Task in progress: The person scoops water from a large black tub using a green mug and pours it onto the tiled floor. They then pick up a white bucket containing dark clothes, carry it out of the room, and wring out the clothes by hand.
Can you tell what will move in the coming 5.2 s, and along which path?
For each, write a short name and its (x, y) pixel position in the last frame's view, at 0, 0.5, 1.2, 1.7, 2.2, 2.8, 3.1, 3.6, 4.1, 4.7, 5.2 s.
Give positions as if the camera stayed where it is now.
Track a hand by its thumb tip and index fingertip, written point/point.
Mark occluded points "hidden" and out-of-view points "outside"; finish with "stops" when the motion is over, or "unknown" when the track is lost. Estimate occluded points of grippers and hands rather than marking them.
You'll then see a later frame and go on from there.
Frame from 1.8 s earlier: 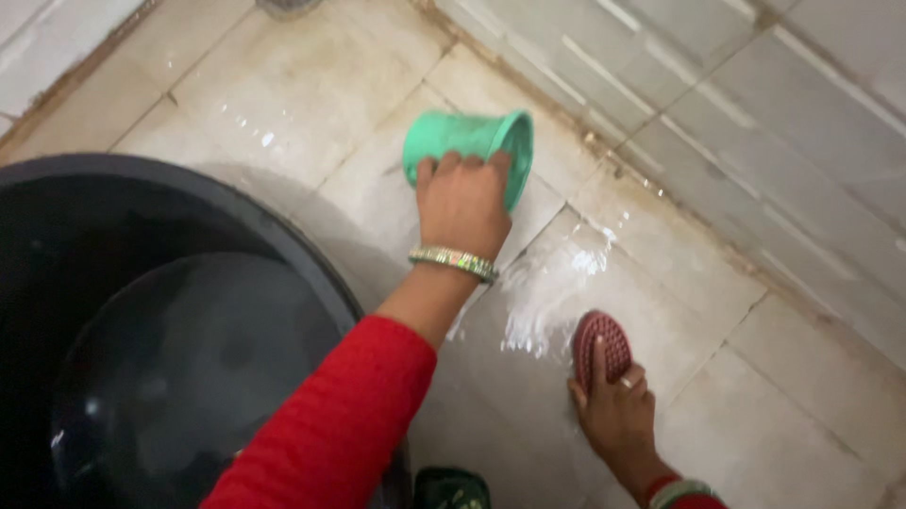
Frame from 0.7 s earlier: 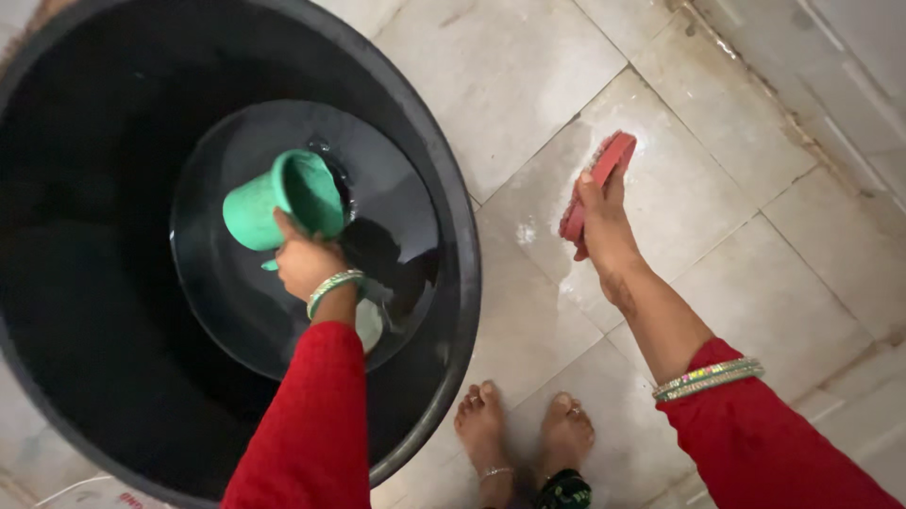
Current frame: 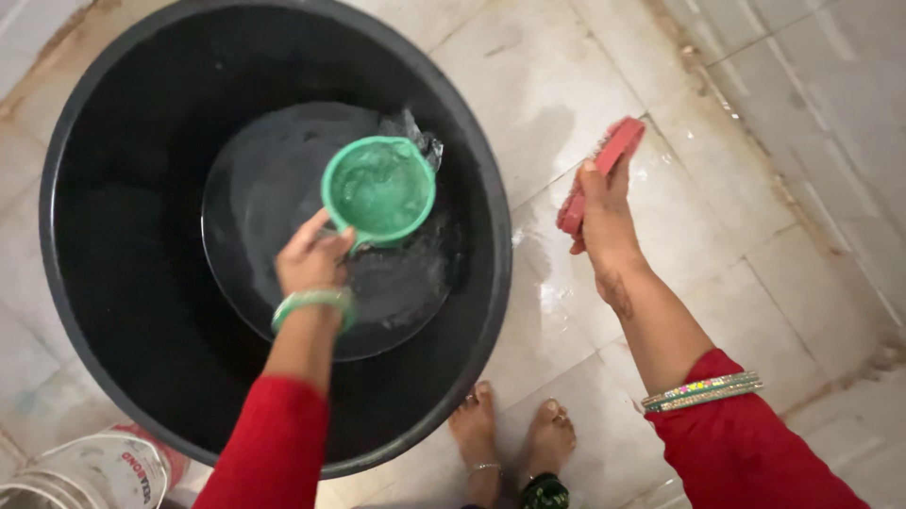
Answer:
green plastic mug: (378, 191) (732, 315) outside outside (714, 296) (536, 273) (496, 237) (433, 252) (620, 259) (863, 414) outside
red scrub brush: (600, 174) (766, 293) (840, 486) (811, 409) (721, 317) (554, 304) (529, 303) (528, 279) (640, 264) outside outside
large black tub: (276, 233) (276, 233) (276, 233) (276, 233) (276, 233) (276, 233) (276, 233) (287, 245) (377, 256) (689, 322) (694, 329)
left hand: (351, 237)/(335, 209) (688, 351)/(702, 292) outside outside (642, 340)/(645, 237) (471, 308)/(469, 220) (433, 287)/(420, 199) (373, 311)/(348, 227) (538, 314)/(529, 216) (784, 433)/(825, 346) (877, 464)/outside
right hand: (587, 161)/(606, 141) (766, 276)/(726, 275) (859, 454)/(827, 471) (845, 386)/(775, 379) (720, 344)/(699, 312) (529, 310)/(539, 289) (514, 280)/(521, 269) (516, 291)/(530, 268) (637, 263)/(631, 249) outside outside

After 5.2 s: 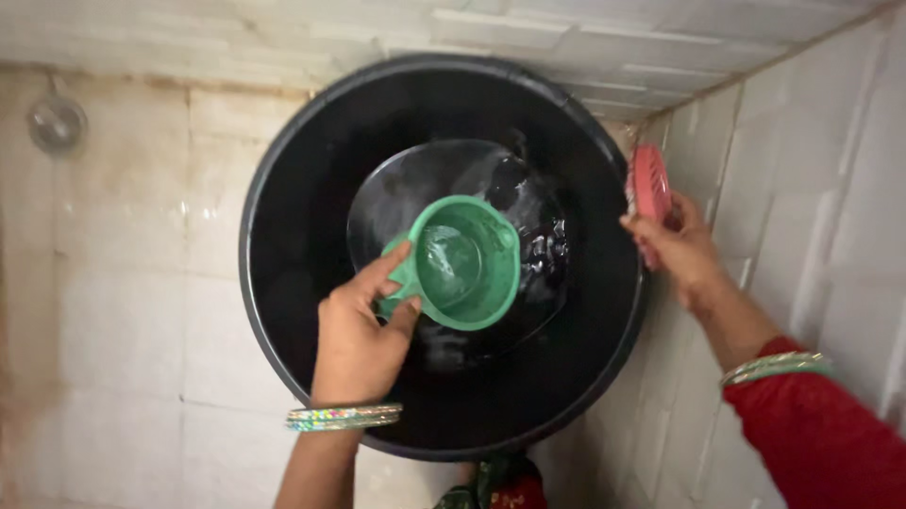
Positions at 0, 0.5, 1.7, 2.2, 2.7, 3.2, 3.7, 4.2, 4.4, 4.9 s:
green plastic mug: (459, 263) (526, 191) (510, 267) (565, 371) outside outside outside outside outside outside
red scrub brush: (650, 201) (646, 204) (567, 335) (608, 471) (626, 506) outside outside outside outside outside
large black tub: (444, 257) (479, 249) stops
left hand: (416, 304)/(404, 242) (472, 221)/(473, 151) (497, 284)/(510, 272) (539, 340)/(562, 324) outside outside outside outside outside outside
right hand: (627, 222)/(655, 197) (620, 234)/(658, 210) (540, 343)/(568, 342) (586, 469)/(599, 467) (612, 490)/(598, 494) outside outside/(544, 506) outside outside outside

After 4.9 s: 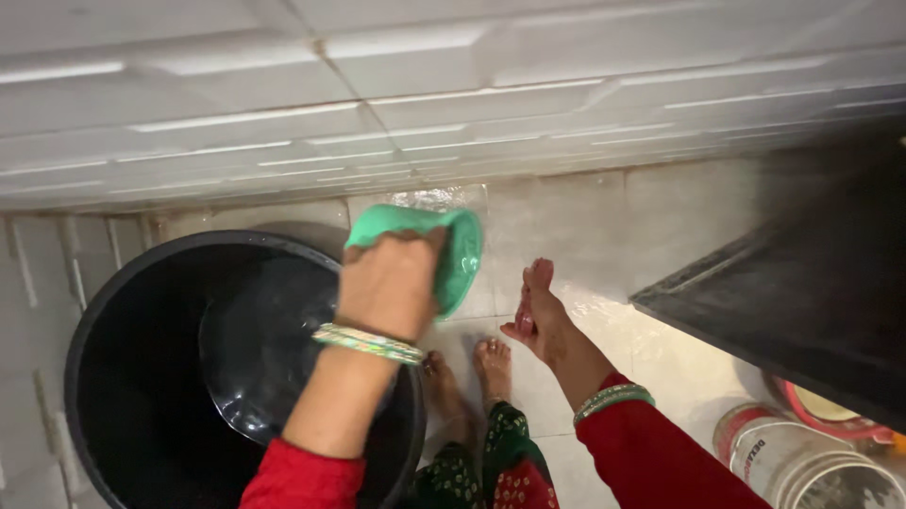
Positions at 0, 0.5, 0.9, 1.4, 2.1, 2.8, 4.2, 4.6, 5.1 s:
green plastic mug: (422, 250) (351, 254) (217, 340) (275, 368) (298, 312) (516, 249) (724, 440) (729, 449) outside
red scrub brush: (534, 294) (468, 255) (434, 266) (410, 263) (465, 271) (566, 281) (650, 423) (668, 467) outside
left hand: (418, 280)/(438, 241) (340, 283)/(338, 226) (229, 373)/(201, 350) (299, 366)/(280, 358) (282, 361)/(261, 329) (515, 280)/(527, 262) (721, 441)/(731, 423) (762, 508)/(752, 493) outside
right hand: (530, 267)/(513, 290) (455, 231)/(457, 250) (415, 246)/(426, 262) (403, 242)/(412, 267) (457, 252)/(460, 278) (572, 251)/(553, 290) (669, 403)/(634, 403) (688, 455)/(649, 449) outside

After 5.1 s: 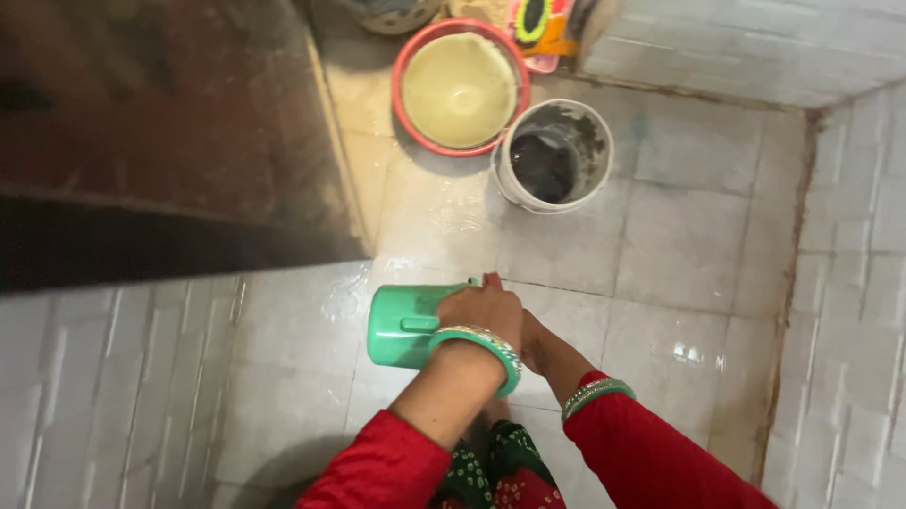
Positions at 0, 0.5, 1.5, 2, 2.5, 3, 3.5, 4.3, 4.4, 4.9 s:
green plastic mug: (418, 324) (474, 293) (647, 261) (727, 476) outside outside (378, 507) outside outside outside
red scrub brush: (493, 286) (565, 296) (640, 305) (689, 493) outside outside outside outside outside outside
left hand: (500, 316)/(497, 311) (544, 313)/(540, 304) (637, 271)/(650, 253) (708, 475)/(732, 461) outside outside (399, 493)/(410, 481) outside outside outside
right hand: (493, 292)/(472, 313) (559, 277)/(551, 310) (655, 291)/(617, 305) (716, 495)/(663, 472) outside outside outside outside outside outside

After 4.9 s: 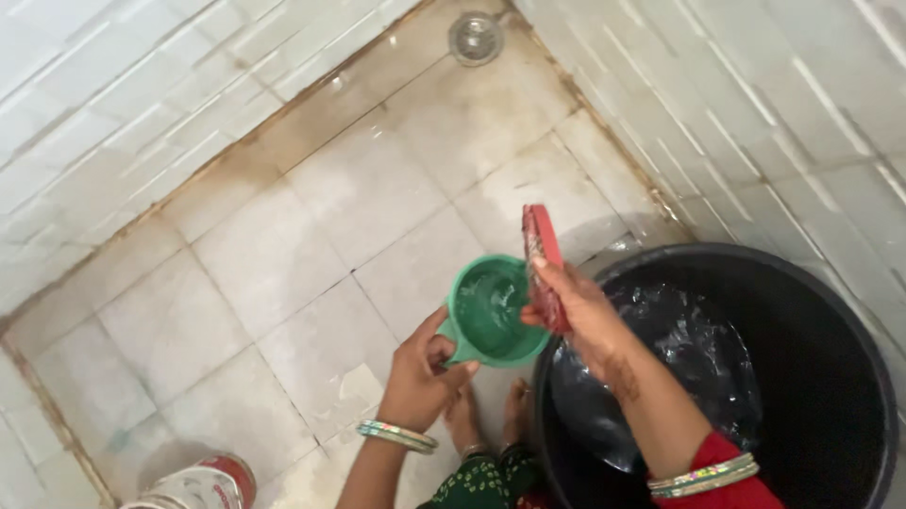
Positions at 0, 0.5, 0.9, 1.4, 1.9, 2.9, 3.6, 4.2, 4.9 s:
green plastic mug: (498, 311) (338, 399) (255, 426) outside outside outside outside outside outside
red scrub brush: (544, 269) (453, 359) (372, 336) (349, 414) outside (237, 476) outside outside outside
left hand: (474, 365)/(451, 304) (372, 426)/(353, 378) (253, 469)/(229, 417) outside outside outside outside outside outside
right hand: (545, 255)/(535, 265) (443, 332)/(446, 353) (357, 315)/(372, 331) (327, 412)/(357, 421) outside (224, 491)/(256, 466) outside outside outside

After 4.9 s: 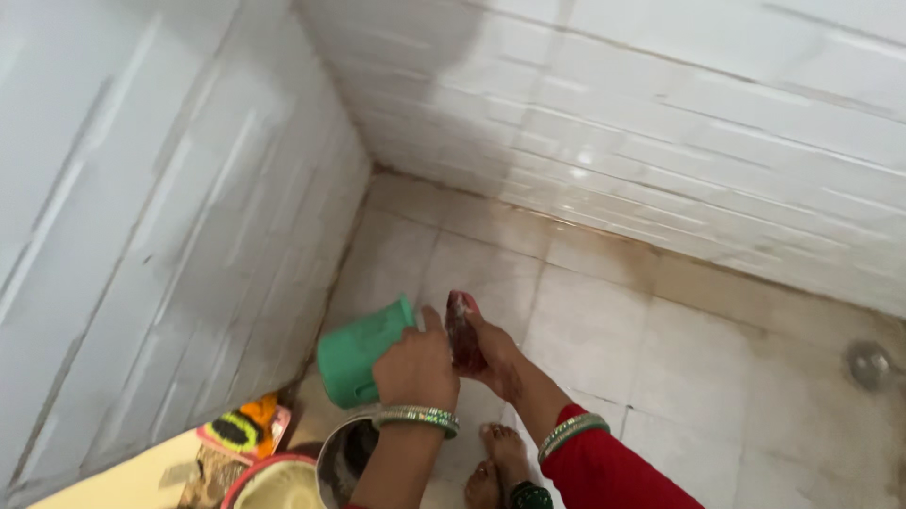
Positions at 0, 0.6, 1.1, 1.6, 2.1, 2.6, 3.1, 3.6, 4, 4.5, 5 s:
green plastic mug: (365, 353) (690, 463) outside outside outside outside outside outside outside (632, 474) (470, 464)
red scrub brush: (463, 332) (692, 475) outside outside outside outside outside outside outside (675, 458) (536, 434)
left hand: (437, 358)/(422, 309) outside/(717, 441) outside outside outside outside outside outside outside (606, 505)/(582, 457) outside/(424, 482)
right hand: (471, 312)/(450, 326) (715, 468)/(677, 463) outside outside outside outside outside outside outside (690, 433)/(657, 450) (537, 408)/(519, 414)

